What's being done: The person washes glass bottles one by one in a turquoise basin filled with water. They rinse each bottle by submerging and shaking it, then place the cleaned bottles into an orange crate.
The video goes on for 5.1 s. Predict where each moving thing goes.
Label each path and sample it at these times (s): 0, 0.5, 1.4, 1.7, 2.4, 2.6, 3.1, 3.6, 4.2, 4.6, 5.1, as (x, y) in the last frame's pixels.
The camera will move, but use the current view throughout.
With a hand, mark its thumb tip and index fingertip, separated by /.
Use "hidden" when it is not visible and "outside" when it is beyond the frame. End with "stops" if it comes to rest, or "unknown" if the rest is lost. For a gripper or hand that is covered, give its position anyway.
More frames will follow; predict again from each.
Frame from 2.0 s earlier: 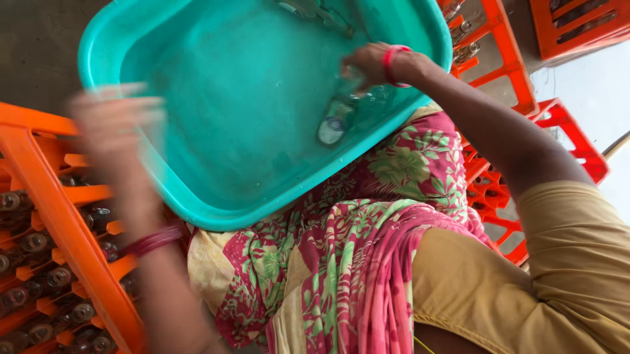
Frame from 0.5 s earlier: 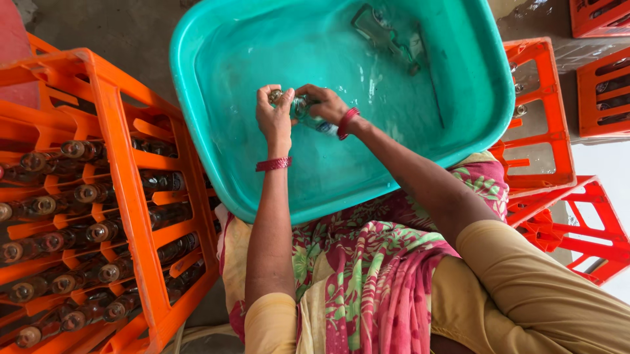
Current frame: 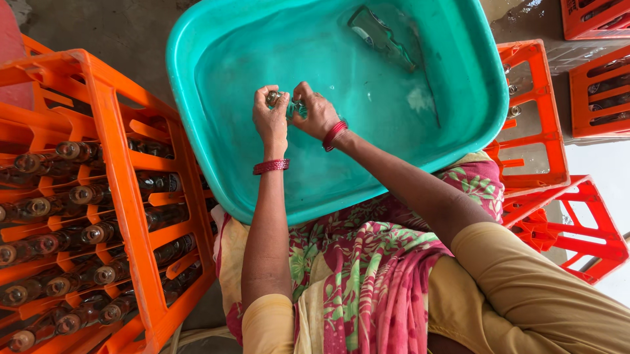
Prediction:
clear glass bottle with blue label: (293, 108) (292, 117) (291, 117) (305, 133) (323, 70) (323, 73) (345, 70) (353, 66) (360, 60) stops
left hand: (288, 94)/(278, 88) (267, 105)/(250, 96) (271, 98)/(265, 92) (285, 105)/(274, 98) (336, 117)/(323, 78) (343, 118)/(332, 79) (347, 127)/(340, 95) (343, 134)/(341, 114) stops
right hand: (296, 112)/(298, 95) (308, 134)/(306, 110) (296, 135)/(296, 104) (301, 145)/(306, 125) (340, 77)/(314, 48) (322, 89)/(312, 41) (342, 93)/(317, 44) (360, 91)/(328, 44) (371, 87)/(336, 39) stops

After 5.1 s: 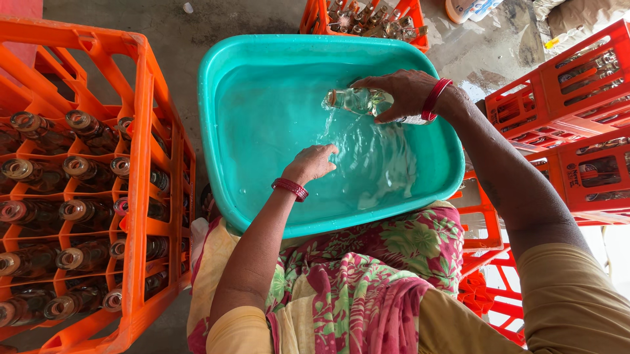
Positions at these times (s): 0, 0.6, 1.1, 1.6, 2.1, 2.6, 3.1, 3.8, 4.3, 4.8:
clear glass bottle with blue label: (370, 102) (377, 98) (377, 96) (382, 91) (385, 81) (385, 95) (389, 93) stops
right hand: (377, 126)/(354, 85) (384, 121)/(359, 78) (386, 120)/(360, 76) (391, 113)/(363, 70) (388, 109)/(365, 56) (393, 117)/(363, 73) (400, 116)/(370, 74) (403, 115)/(372, 73) stops

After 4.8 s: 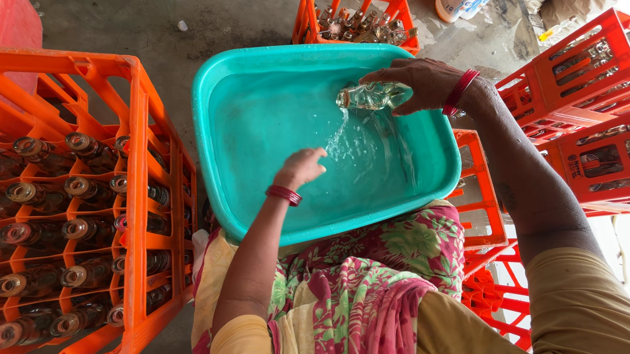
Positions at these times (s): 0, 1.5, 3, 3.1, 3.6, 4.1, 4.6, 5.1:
clear glass bottle with blue label: (380, 95) (338, 92) (395, 113) (397, 112) (401, 108) (398, 103) (384, 108) (365, 106)
left hand: (322, 167)/(322, 154) (347, 148)/(327, 109) (294, 115)/(293, 102) stops
right hand: (396, 117)/(362, 77) (332, 88)/(333, 66) (379, 112)/(374, 92) (380, 111)/(376, 91) (383, 107)/(377, 86) (382, 109)/(373, 87) (375, 123)/(358, 91) (373, 126)/(350, 89)

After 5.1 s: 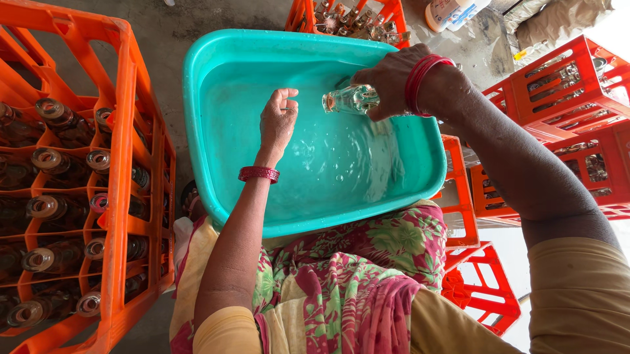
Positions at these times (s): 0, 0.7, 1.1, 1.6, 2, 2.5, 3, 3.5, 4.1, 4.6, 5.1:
clear glass bottle with blue label: (369, 100) (384, 80) (381, 82) (352, 94) (326, 125) (317, 148) (317, 150) (319, 148) stops
left hand: (294, 106)/(295, 93) (299, 107)/(298, 94) (338, 123)/(349, 115) (334, 143)/(322, 106) (312, 160)/(306, 119) (285, 160)/(281, 141) stops
right hand: (376, 121)/(355, 82) (376, 93)/(375, 44) (404, 74)/(391, 49) (366, 75)/(359, 70) (327, 109)/(326, 99) (305, 143)/(308, 120) (305, 145)/(306, 121) (308, 142)/(309, 119) stops

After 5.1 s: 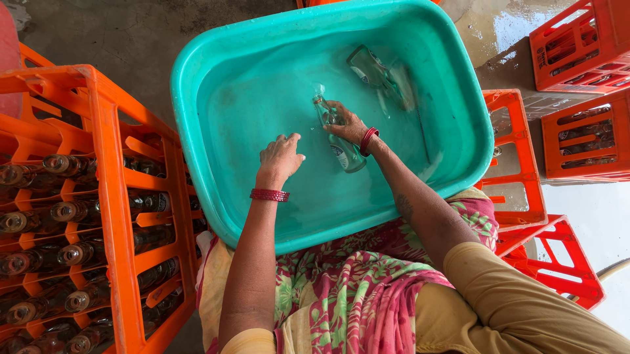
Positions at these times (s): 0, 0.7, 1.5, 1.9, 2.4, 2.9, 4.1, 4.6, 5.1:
clear glass bottle with blue label: (340, 136) (303, 95) (354, 88) (389, 111) (393, 114) (399, 114) (358, 110) (334, 89) (371, 112)
left hand: (302, 158)/(296, 137) (303, 151)/(297, 131) (299, 152)/(294, 132) (301, 150)/(295, 132) (301, 151)/(296, 133) (300, 151)/(296, 133) (362, 166)/(366, 117) (337, 138)/(321, 105) (278, 108)/(274, 91)
right hand: (324, 129)/(324, 102) (296, 100)/(302, 75) (351, 97)/(342, 60) (375, 124)/(351, 94) (381, 126)/(352, 95) (386, 126)/(358, 95) (361, 125)/(327, 75) (323, 97)/(321, 64) (355, 110)/(347, 96)

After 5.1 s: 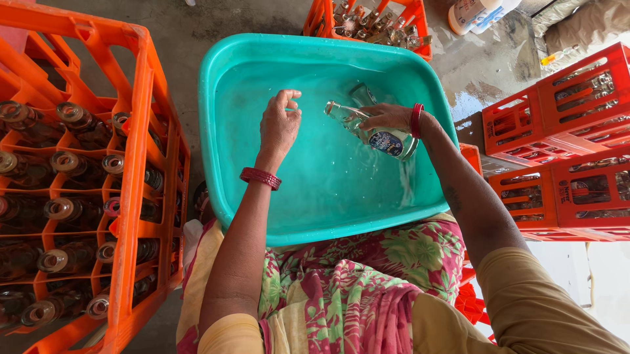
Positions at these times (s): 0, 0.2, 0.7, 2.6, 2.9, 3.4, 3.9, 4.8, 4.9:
clear glass bottle with blue label: (373, 132) (378, 131) (388, 128) hidden (54, 76) hidden hidden hidden hidden
clear glass bottle with blue label: (366, 97) (366, 97) (366, 97) (366, 97) (366, 97) (366, 97) (359, 140) (277, 138) (283, 132)
right hand: (362, 127)/(353, 116) (367, 127)/(358, 117) (375, 126)/(369, 115) (398, 190)/(395, 148) (412, 195)/(408, 167) (384, 150)/(395, 120) (347, 150)/(363, 137) (291, 146)/(292, 135) (293, 150)/(296, 128)

